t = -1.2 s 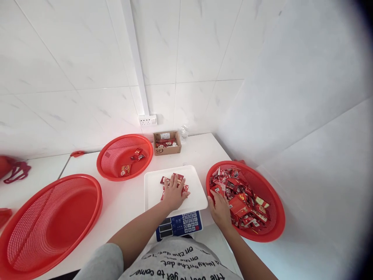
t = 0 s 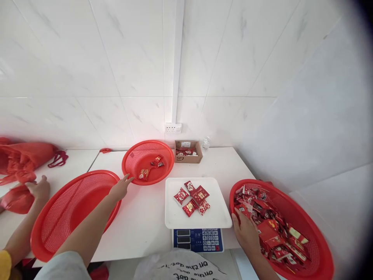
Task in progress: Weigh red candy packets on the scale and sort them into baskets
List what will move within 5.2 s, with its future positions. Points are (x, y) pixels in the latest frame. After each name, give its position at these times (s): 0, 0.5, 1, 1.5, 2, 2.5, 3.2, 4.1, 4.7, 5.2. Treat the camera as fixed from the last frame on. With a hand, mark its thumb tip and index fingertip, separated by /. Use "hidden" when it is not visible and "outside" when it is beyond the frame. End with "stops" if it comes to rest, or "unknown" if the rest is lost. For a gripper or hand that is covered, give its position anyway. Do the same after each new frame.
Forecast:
red plastic basket with a few candy packets: (148, 162) (144, 168) (129, 165) (90, 163) stops
empty red plastic basket: (76, 212) (76, 212) (86, 226) (103, 223) (124, 207) (138, 172) (151, 160) stops
red and white candy packet: (181, 196) (181, 196) (181, 196) (181, 196) (181, 196) (181, 196) (181, 196) (183, 194) (187, 199) (191, 203)
left hand: (122, 188)/(133, 177) (112, 191)/(124, 181) (105, 191)/(110, 182) (92, 185)/(88, 178) (92, 200)/(89, 204) (123, 193)/(121, 193) (150, 184)/(149, 184) (194, 215)/(189, 193) (189, 204)/(189, 199) (196, 212)/(196, 213)
right hand: (232, 215)/(234, 209) (237, 226)/(243, 220) (237, 231)/(245, 226) (237, 230)/(246, 227) (236, 230)/(246, 227) (236, 231)/(246, 227) (237, 232)/(246, 227) (236, 216)/(235, 210) stops

